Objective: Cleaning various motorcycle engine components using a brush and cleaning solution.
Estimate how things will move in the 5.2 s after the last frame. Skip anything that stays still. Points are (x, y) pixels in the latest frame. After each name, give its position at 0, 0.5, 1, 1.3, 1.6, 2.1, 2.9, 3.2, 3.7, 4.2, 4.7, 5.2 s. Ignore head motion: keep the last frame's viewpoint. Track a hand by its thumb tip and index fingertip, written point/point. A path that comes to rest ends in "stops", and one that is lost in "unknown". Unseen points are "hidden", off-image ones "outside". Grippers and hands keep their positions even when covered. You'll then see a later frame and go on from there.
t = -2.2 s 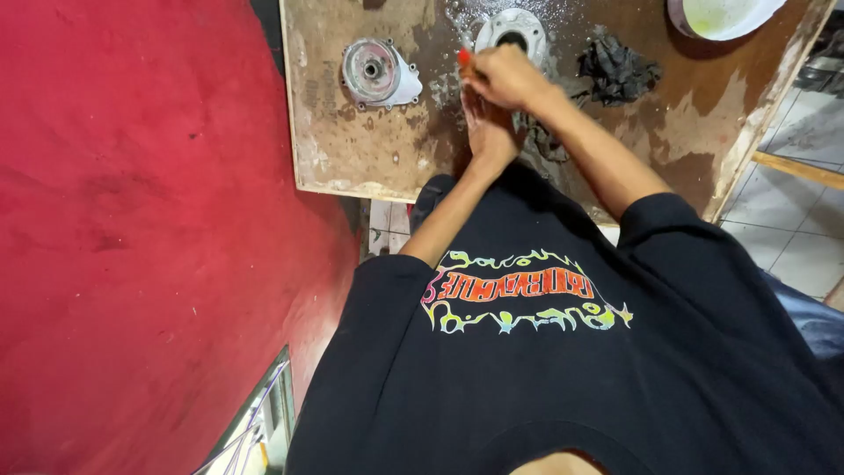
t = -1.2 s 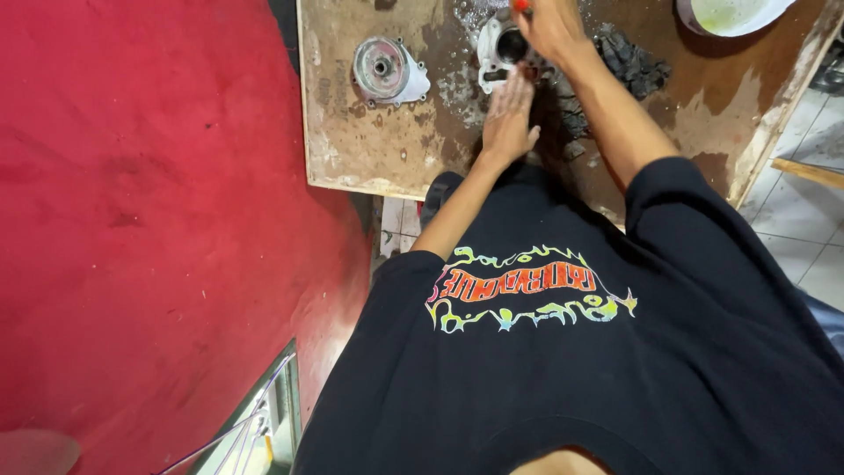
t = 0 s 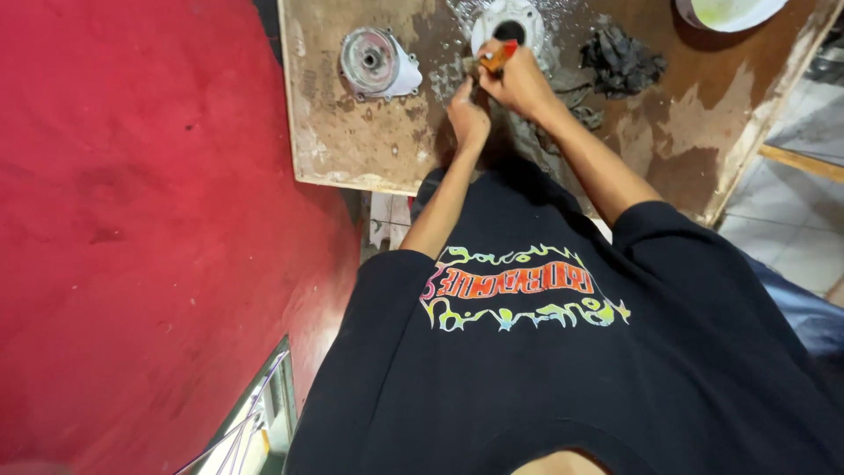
orange paintbrush with red tip: (492, 61) (477, 63) (547, 27) (593, 141) (613, 156) hidden hidden (572, 87) (560, 55) (551, 27) (564, 13) (569, 40)
finned silver cylinder block: (508, 37) (509, 36) (495, 47) (502, 57) (503, 64) (536, 54) (537, 54) (538, 53) (541, 38) (529, 46) (533, 48) (531, 40)
left hand: (475, 87)/(470, 70) (481, 85)/(471, 71) (491, 88)/(485, 47) (525, 110)/(508, 56) (526, 104)/(508, 69) (531, 86)/(538, 76) (542, 76)/(545, 70) (531, 83)/(544, 60) (519, 75)/(535, 68) (540, 73)/(554, 42) (540, 72)/(539, 50) (536, 74)/(544, 54)
right hand: (484, 70)/(482, 61) (484, 63)/(472, 44) (534, 33)/(538, 29) (573, 135)/(578, 122) (600, 147)/(606, 137) unknown

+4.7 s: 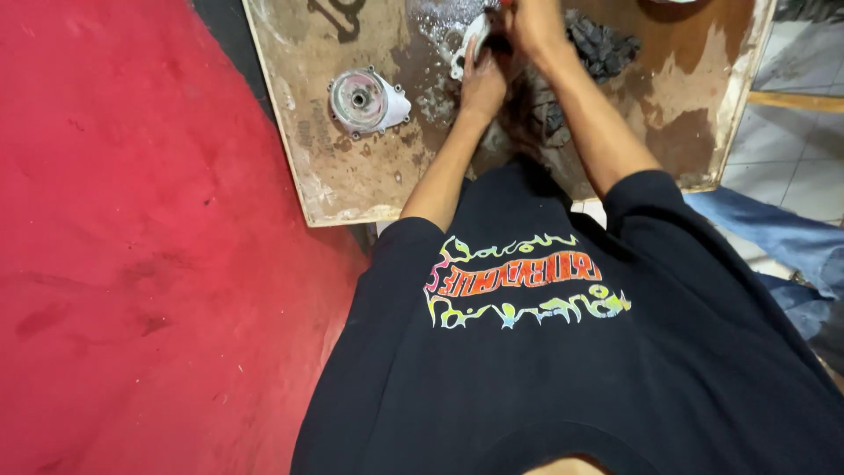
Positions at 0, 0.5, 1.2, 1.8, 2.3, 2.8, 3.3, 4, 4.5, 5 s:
orange paintbrush with red tip: (506, 8) (513, 38) (547, 12) (552, 29) (556, 41) (542, 33) (511, 33) (504, 10) (489, 1) (503, 115)
left hand: (499, 68)/(493, 47) (494, 72)/(498, 51) (492, 66)/(497, 52) (496, 90)/(497, 37) (486, 89)/(476, 37) (469, 76)/(460, 29) (468, 77)/(454, 37) (472, 83)/(460, 52) (469, 90)/(451, 70) (469, 101)/(456, 75)
right hand: (509, 12)/(504, 11) (504, 32)/(498, 17) (520, 17)/(524, 13) unknown

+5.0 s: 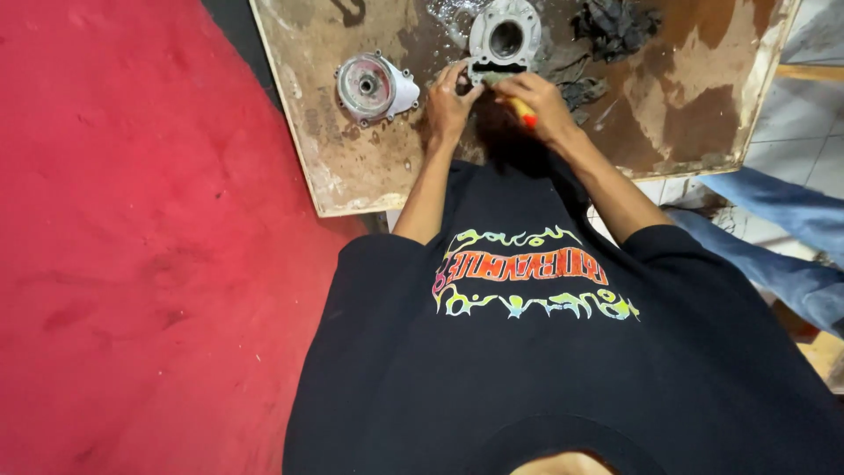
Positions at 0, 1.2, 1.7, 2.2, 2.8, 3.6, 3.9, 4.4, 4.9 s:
orange paintbrush with red tip: (516, 103) hidden hidden (748, 31) (497, 37) (499, 20) (507, 39) (520, 32) (529, 31)
finned silver cylinder block: (505, 41) (476, 46) (459, 76) (459, 68) (474, 79) (470, 78) (469, 64) (469, 75) (472, 67)
left hand: (480, 88)/(468, 61) (488, 76)/(477, 50) (458, 77)/(454, 68) (461, 80)/(451, 62) (462, 105)/(458, 62) (466, 101)/(460, 67) (464, 94)/(458, 61) (460, 107)/(458, 71) (470, 93)/(459, 61)

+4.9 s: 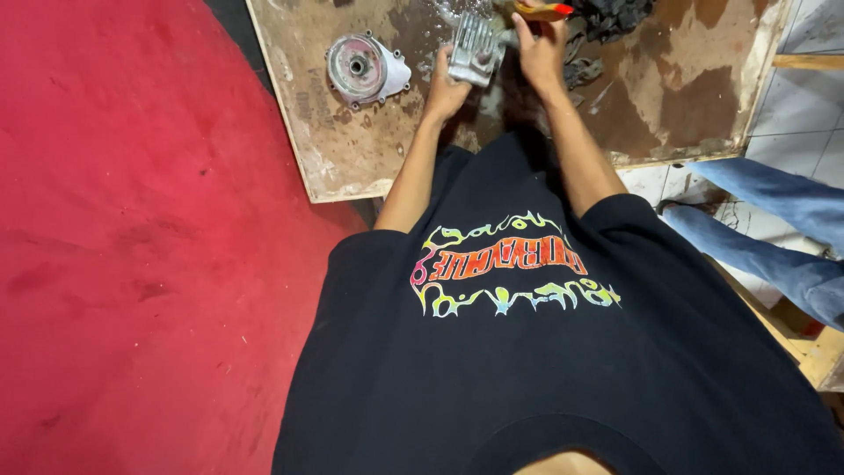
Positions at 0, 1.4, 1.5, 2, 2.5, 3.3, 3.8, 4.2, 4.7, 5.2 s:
orange paintbrush with red tip: (535, 12) (493, 35) (518, 25) (518, 26) (518, 10) (500, 7) (569, 27) (547, 53) (506, 53) (497, 52)
finned silver cylinder block: (476, 50) (475, 30) (483, 28) (479, 32) (475, 36) (470, 33) (473, 35) (476, 41) (470, 39) (470, 26)
left hand: (474, 78)/(463, 45) (477, 54)/(473, 34) (473, 56)/(463, 29) (474, 50)/(470, 34) (474, 48)/(468, 28) (465, 55)/(447, 21) (474, 55)/(455, 27) (482, 44)/(453, 29) (463, 43)/(444, 30) (458, 28)/(444, 19)
right hand: (517, 17)/(523, 3) (500, 52)/(488, 45) (518, 40)/(503, 29) (499, 37)/(493, 24) (498, 23)/(500, 9) outside (548, 29)/(549, 27) (527, 52)/(528, 36) (487, 56)/(489, 34) (478, 51)/(476, 43)

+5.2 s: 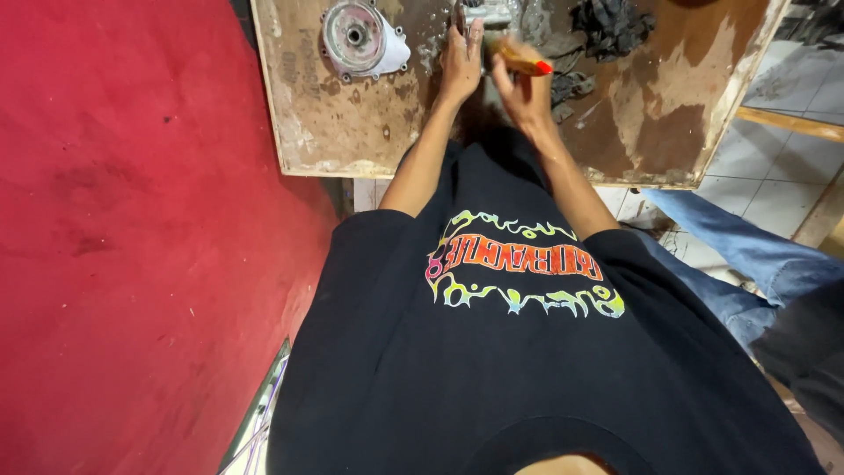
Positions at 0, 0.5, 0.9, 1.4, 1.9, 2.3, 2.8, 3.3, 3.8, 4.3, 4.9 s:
orange paintbrush with red tip: (520, 58) (522, 25) (540, 22) (576, 18) (552, 30) (569, 23) (519, 31) (528, 13) (553, 27) (611, 43) (641, 141)
finned silver cylinder block: (487, 26) (486, 27) (491, 25) (487, 32) (494, 28) (500, 29) (492, 31) (487, 27) (502, 31) (486, 33) outside
left hand: (477, 26)/(461, 15) (479, 11)/(458, 12) (481, 7)/(463, 15) (480, 13)/(458, 12) (487, 9)/(462, 13) (489, 4)/(472, 11) (469, 2)/(466, 23) outside/(459, 19) outside/(484, 41) (493, 20)/(480, 29) outside
right hand: (501, 54)/(500, 45) (511, 31)/(508, 25) (518, 34)/(519, 21) (553, 9)/(544, 11) (524, 29)/(523, 22) (537, 19)/(540, 11) (511, 26)/(511, 11) (503, 24)/(503, 4) (528, 20)/(534, 11) (577, 45)/(584, 33) (623, 125)/(629, 118)

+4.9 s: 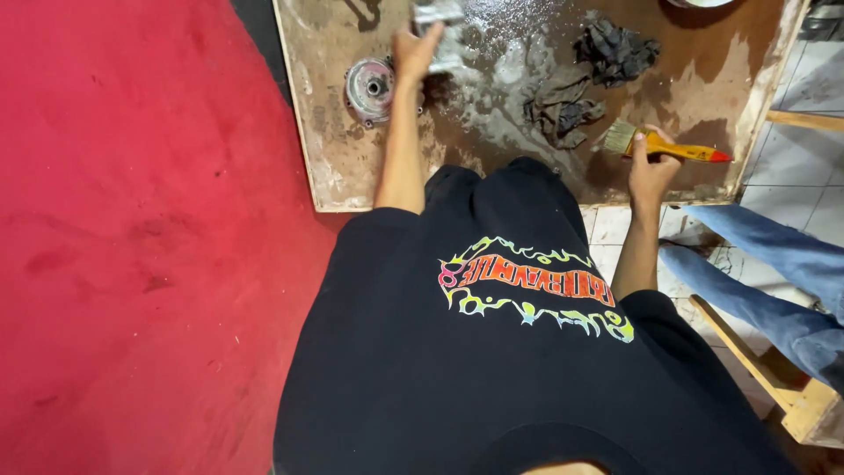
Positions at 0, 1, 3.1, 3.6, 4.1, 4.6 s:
orange paintbrush with red tip: (662, 146) (660, 141) (759, 36) (772, 30) (785, 25) (531, 38)
finned silver cylinder block: (439, 34) (392, 7) (365, 9) stops
silver cylinder head with round cavity: hidden hidden outside (503, 40) (514, 35) (501, 40)
left hand: (441, 29)/(431, 27) (394, 0)/outside (526, 11)/outside (480, 74)/(488, 50) (531, 85)/(514, 33) (507, 69)/(486, 11)
right hand: (641, 133)/(647, 125) (638, 130)/(645, 122) (743, 19)/(757, 12) unknown

